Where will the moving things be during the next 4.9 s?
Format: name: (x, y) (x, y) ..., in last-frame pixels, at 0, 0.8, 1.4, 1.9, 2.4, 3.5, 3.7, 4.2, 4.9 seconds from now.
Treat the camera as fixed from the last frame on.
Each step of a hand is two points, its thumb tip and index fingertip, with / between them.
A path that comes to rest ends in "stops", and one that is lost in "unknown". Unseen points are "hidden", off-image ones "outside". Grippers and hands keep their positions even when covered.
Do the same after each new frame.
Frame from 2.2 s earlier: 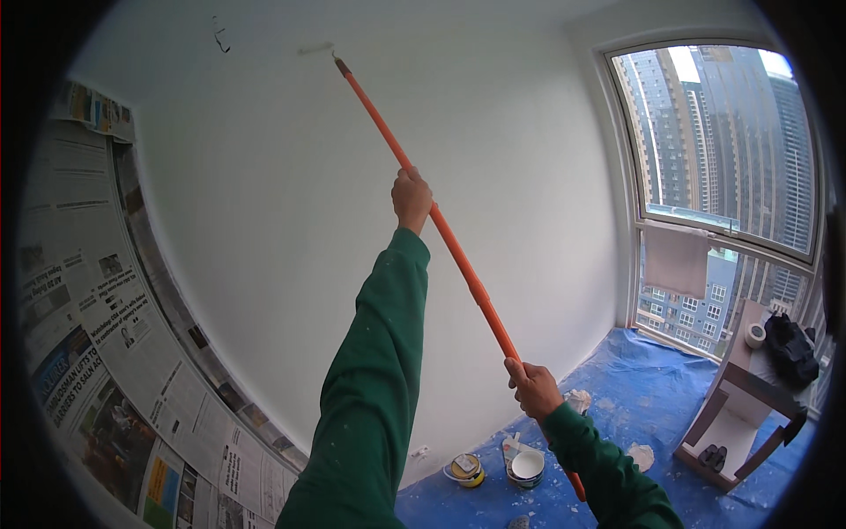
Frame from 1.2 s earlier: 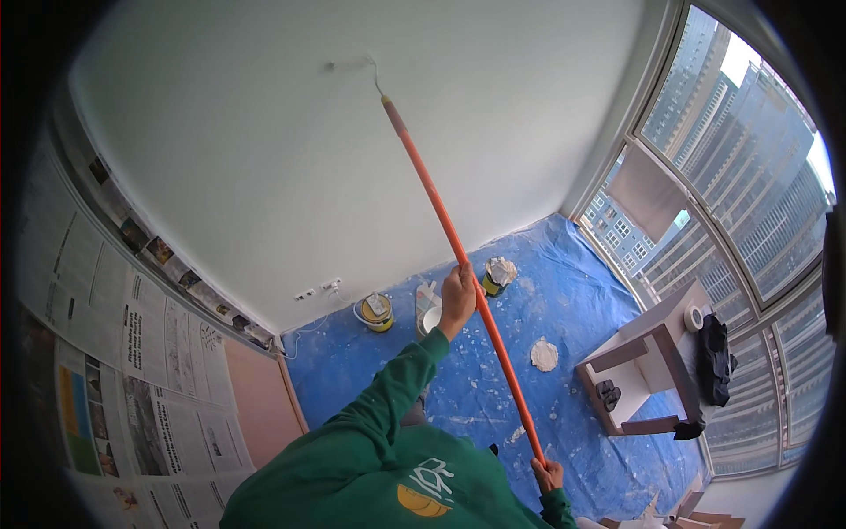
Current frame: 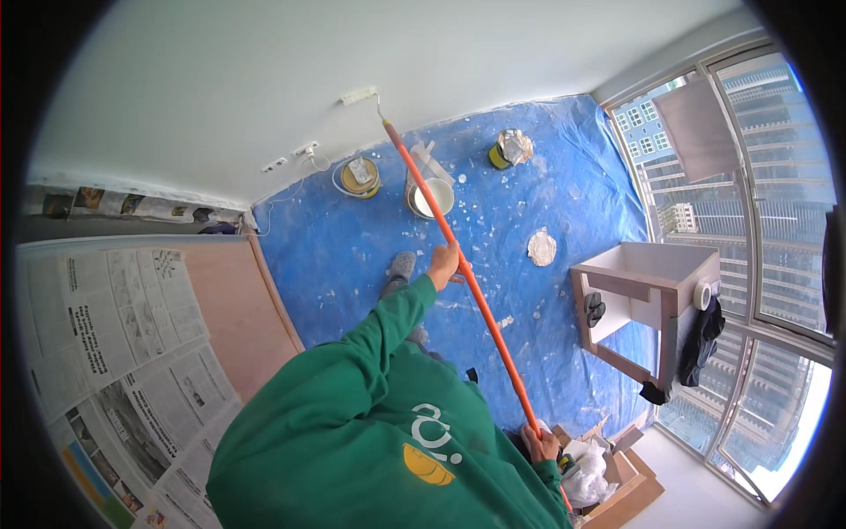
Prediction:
paint roller on orange extension pole: (465, 268) (431, 237) (441, 240) (453, 251) (475, 188) (523, 301) (520, 290) (488, 310) (459, 273)
left hand: (456, 240)/(460, 255) (433, 227)/(428, 230) (465, 266)/(462, 270) (489, 300)/(484, 300) (520, 280)/(512, 281) (533, 348)/(527, 344) (506, 335)/(500, 333) (290, 332)/(291, 334) (282, 348)/(285, 351)
right hand: (529, 429)/(533, 436) (484, 360)/(494, 382) (523, 432)/(528, 437) (514, 438)/(515, 439) (508, 409)/(510, 409) (517, 418)/(517, 416) (520, 418)/(519, 421) (494, 404)/(497, 407) (469, 337)/(468, 342)

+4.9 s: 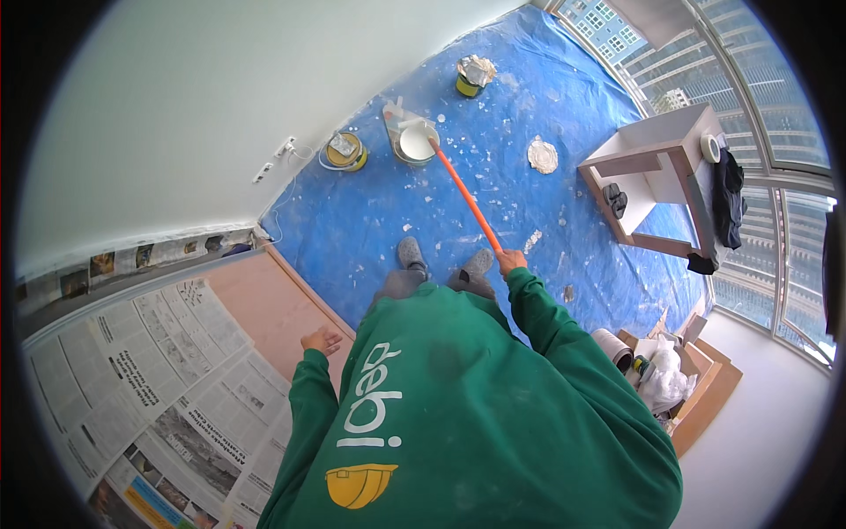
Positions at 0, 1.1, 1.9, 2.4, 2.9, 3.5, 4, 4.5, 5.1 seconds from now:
paint roller on orange extension pole: (464, 194) (492, 213) (474, 199) (475, 200) (476, 201) (471, 199) (479, 206) (480, 216) (488, 184)
left hand: (324, 326)/(328, 330) (341, 311)/(342, 315) (350, 320)/(352, 322) (350, 323)/(354, 327) (343, 316)/(346, 320) (341, 308)/(344, 311) (349, 301)/(349, 306) (351, 288)/(350, 292) (478, 217)/(476, 219)
right hand: (497, 251)/(499, 257) (537, 272)/(540, 274) (508, 250)/(512, 254) (511, 251)/(515, 254) (513, 252)/(518, 256) (507, 256)/(511, 260) (525, 285)/(530, 281) (524, 293)/(523, 294) (573, 300)/(564, 312)

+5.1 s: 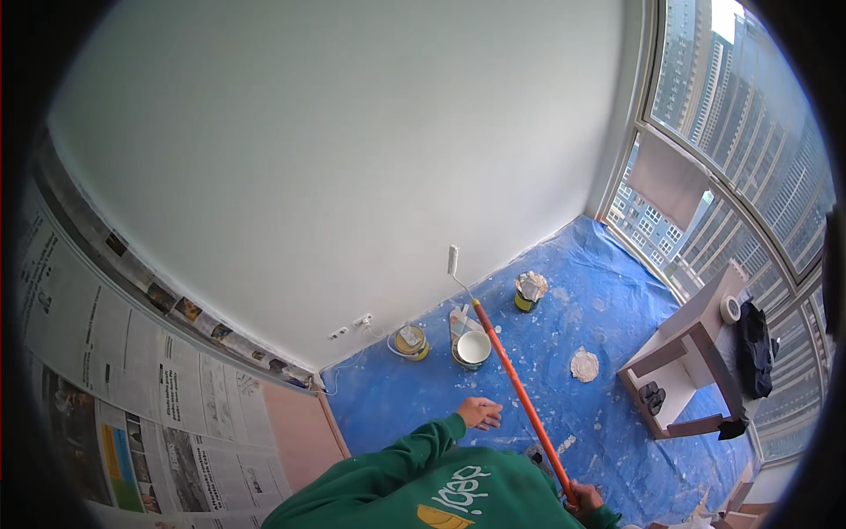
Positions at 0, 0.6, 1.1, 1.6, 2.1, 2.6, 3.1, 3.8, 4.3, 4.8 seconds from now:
paint roller on orange extension pole: (514, 381) (540, 247) (520, 226) (525, 226) (543, 314) (535, 347) (529, 361) (505, 360) (517, 360) (535, 347)
left hand: (500, 406)/(500, 409) (556, 247)/(552, 243) (518, 192)/(518, 196) (521, 195)/(521, 204) (547, 308)/(551, 317) (537, 340)/(541, 348) (534, 359)/(536, 365) (500, 349)/(501, 357) (528, 361)/(528, 371) (560, 363)/(561, 375)
right hand: (575, 481)/(565, 493) (614, 455)/(606, 458) (593, 437)/(589, 435) (602, 433)/(595, 434) (624, 475)/(624, 479) (625, 494)/(626, 500) (625, 489)/(627, 497) (567, 433)/(574, 445) (607, 475)/(615, 488) (619, 493)/(623, 503)

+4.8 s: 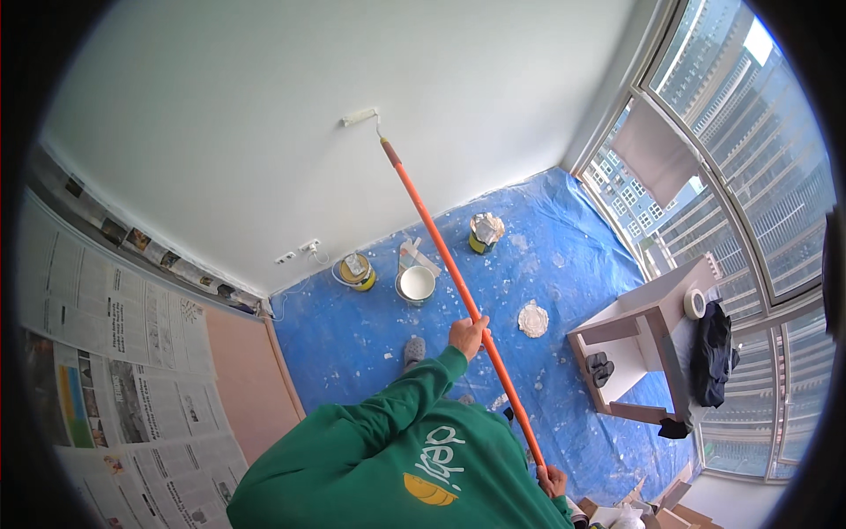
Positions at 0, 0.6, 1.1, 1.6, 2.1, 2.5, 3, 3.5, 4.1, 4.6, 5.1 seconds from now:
paint roller on orange extension pole: (465, 294) (451, 187) (443, 149) (445, 277) (449, 321) (446, 322) (432, 308) (433, 310) (443, 315) (428, 256) (416, 172)
left hand: (487, 316)/(488, 329) (480, 232)/(482, 247) (461, 170)/(466, 177) (465, 314)/(468, 319) (461, 335)/(465, 340) (455, 328)/(459, 335) (437, 306)/(436, 312) (441, 309)/(438, 316) (464, 339)/(461, 347) (463, 313)/(461, 319) (443, 214)/(447, 219)
right hand: (539, 468)/(543, 479) (526, 420)/(521, 416) (519, 393)/(517, 404) (521, 468)/(523, 473) (526, 481)/(531, 490) (520, 469)/(529, 482) (490, 417)/(501, 434) (492, 428)/(503, 442) (519, 484)/(530, 491) (512, 462)/(521, 468) (499, 411)/(503, 419)

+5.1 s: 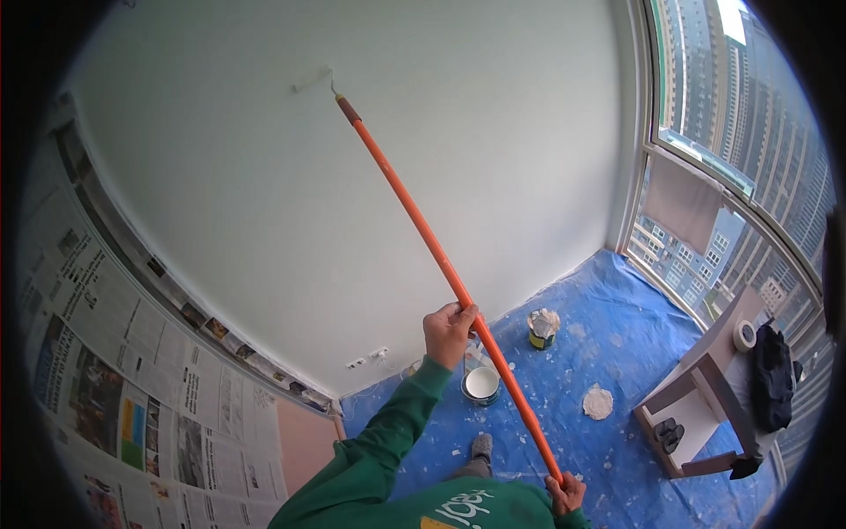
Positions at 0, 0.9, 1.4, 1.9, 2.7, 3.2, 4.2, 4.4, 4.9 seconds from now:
paint roller on orange extension pole: (453, 280) (468, 284) (461, 150) (431, 35) (507, 218) (530, 339) (519, 388) stops
left hand: (475, 311)/(480, 315) (495, 317)/(496, 326) (460, 140)/(469, 155) (439, 40)/(453, 61) (494, 184)/(500, 199) (533, 332)/(538, 344) (519, 381)/(519, 388) stops
right hand: (550, 480)/(555, 488) (557, 483)/(558, 478) (554, 368)/(556, 373) (516, 205)/(524, 220) (597, 428)/(597, 432) (621, 500)/(622, 504) (588, 477)/(596, 483) (575, 460)/(584, 467) (581, 473)/(592, 481)

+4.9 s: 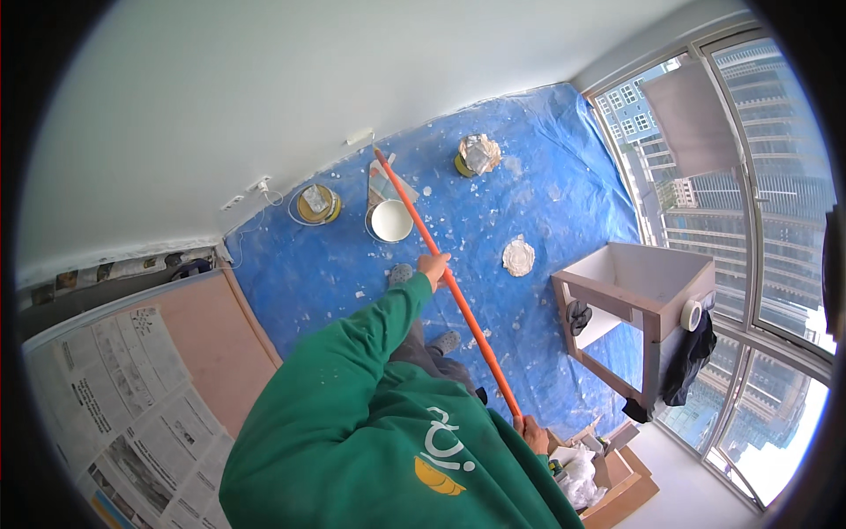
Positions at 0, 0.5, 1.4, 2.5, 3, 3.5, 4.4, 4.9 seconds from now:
paint roller on orange extension pole: (446, 271) (479, 296) (528, 201) hidden hidden (635, 223) (511, 306) (493, 305)
left hand: (449, 254)/(445, 262) (497, 320)/(492, 331) (562, 301)/(548, 296) unknown
right hand: (516, 418)/(523, 423) (535, 449)/(539, 453) (529, 403)/(524, 402) (635, 507)/(620, 481) (602, 455)/(587, 433) (535, 421)/(530, 420) (551, 456)/(555, 458) (556, 462)/(560, 464)

